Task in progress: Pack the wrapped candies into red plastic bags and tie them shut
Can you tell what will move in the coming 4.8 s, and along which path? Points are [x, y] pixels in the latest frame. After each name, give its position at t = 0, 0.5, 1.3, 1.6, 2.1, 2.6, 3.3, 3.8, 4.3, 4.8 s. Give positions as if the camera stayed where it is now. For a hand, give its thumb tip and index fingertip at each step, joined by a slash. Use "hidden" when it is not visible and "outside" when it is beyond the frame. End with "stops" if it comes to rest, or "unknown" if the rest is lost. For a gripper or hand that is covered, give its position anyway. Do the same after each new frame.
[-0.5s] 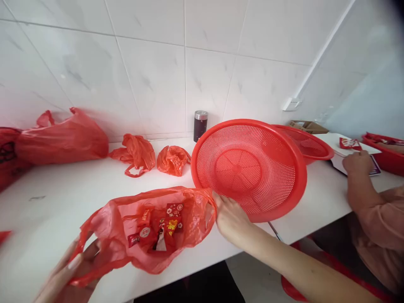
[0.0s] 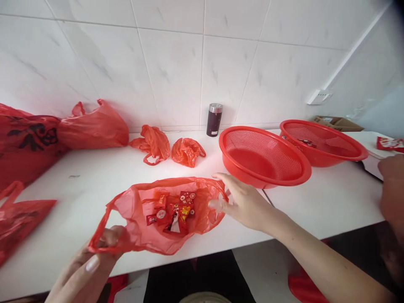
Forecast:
red plastic bag: [165, 215] [151, 195] [172, 200] [168, 190] [180, 187] [181, 193] [180, 204] [178, 186] stops
left hand: [104, 250]/[115, 248] [44, 170]/[53, 167] [195, 148]/[199, 155] [169, 120]/[176, 144] [162, 161]/[176, 163] [150, 179]/[161, 185] [171, 178]/[166, 190] [159, 165]/[161, 174] [160, 169]/[159, 169] [172, 168]/[172, 171]
right hand: [215, 200]/[215, 177] [212, 132]/[212, 123] [130, 107]/[141, 95] [180, 128]/[182, 130] [184, 140]/[172, 142] [203, 162]/[214, 170] [180, 204]/[186, 183] [196, 175]/[196, 171] [195, 175]/[194, 172] [189, 178]/[194, 172]

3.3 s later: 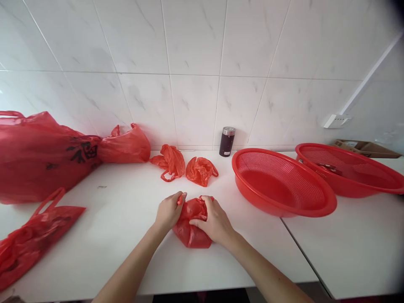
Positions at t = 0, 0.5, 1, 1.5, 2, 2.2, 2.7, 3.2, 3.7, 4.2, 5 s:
red plastic bag: [193, 224] [191, 203] [192, 200] [195, 202] [193, 200] [194, 198] [196, 199] [195, 205] [190, 204] [178, 205] [172, 199]
left hand: [186, 195]/[180, 207] [175, 182]/[175, 191] [175, 185]/[174, 185] [187, 186]/[186, 188] [175, 179]/[174, 191] [175, 178]/[175, 191] [191, 192]/[190, 190] [192, 200]/[195, 196] [184, 184]/[189, 185] [153, 180]/[150, 187] [146, 178]/[139, 168]
right hand: [192, 223]/[199, 201] [208, 194]/[209, 190] [207, 194]/[206, 191] [202, 197]/[207, 191] [208, 193]/[219, 192] [211, 189]/[221, 191] [215, 182]/[218, 187] [203, 198]/[204, 195] [197, 198]/[207, 199] [200, 194]/[211, 206] [202, 191]/[201, 198]

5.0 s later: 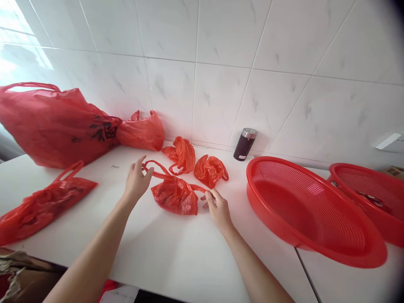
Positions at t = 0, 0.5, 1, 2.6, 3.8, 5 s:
red plastic bag: [175, 195] [165, 192] hidden [42, 213] [86, 191] [86, 191]
red plastic bag: [210, 170] [210, 170] [210, 170] [210, 170] [210, 170] [199, 182]
left hand: [154, 167]/[149, 156] [168, 177]/[168, 175] unknown
right hand: [207, 193]/[206, 200] [216, 191]/[217, 188] [209, 197]/[210, 194] [207, 200]/[207, 199] [207, 198]/[205, 197] [212, 182]/[220, 170]

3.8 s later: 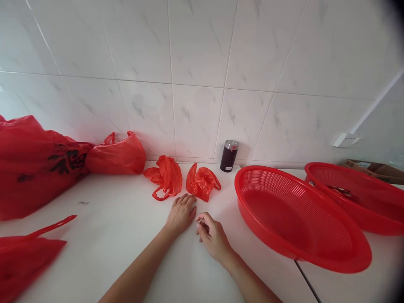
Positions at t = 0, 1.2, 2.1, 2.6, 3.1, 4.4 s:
red plastic bag: [201, 182] [188, 206] [190, 217] [188, 216] [176, 210] [188, 223]
left hand: [193, 207]/[198, 202] [184, 192]/[187, 196] [175, 213]/[186, 197] [179, 215]/[178, 222] [154, 193]/[157, 187] [157, 209]/[163, 205]
right hand: [199, 224]/[196, 224] [202, 207]/[208, 190] [206, 208]/[207, 203] [202, 216]/[195, 211] [208, 226]/[202, 229] [204, 249]/[196, 217]

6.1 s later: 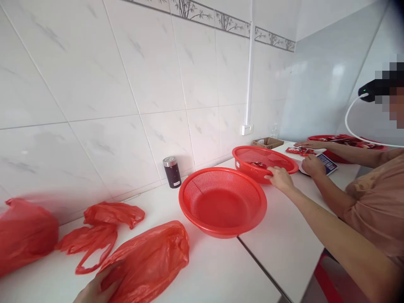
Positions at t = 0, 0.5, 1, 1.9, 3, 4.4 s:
red plastic bag: [150, 261] [144, 270] outside outside outside outside
red plastic colander basket: [264, 164] [192, 180] [121, 247] [183, 219] stops
red wrapped candy: hidden [214, 189] [214, 189] hidden outside outside
red wrapped candy: hidden [190, 184] [190, 184] [190, 184] [191, 226] outside
red wrapped candy: hidden [172, 219] [172, 219] [172, 219] [172, 219] [120, 239]
left hand: [117, 279]/[123, 264] [115, 287]/[115, 289] outside outside outside/[125, 266] outside/[122, 259]
right hand: [267, 175]/[267, 172] [227, 199]/[225, 200] [179, 267]/[166, 276] unknown

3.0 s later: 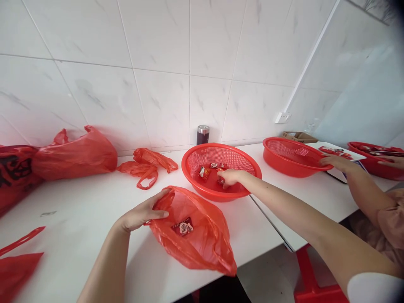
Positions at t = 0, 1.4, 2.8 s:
red plastic bag: [193, 231] [194, 223] [193, 218]
red wrapped candy: [221, 180] [180, 216] hidden
red wrapped candy: [204, 173] [178, 169] [187, 214]
red wrapped candy: [218, 166] hidden [211, 161]
right hand: [226, 189]/[221, 183] [194, 178]/[189, 174] [213, 169]/[211, 166]

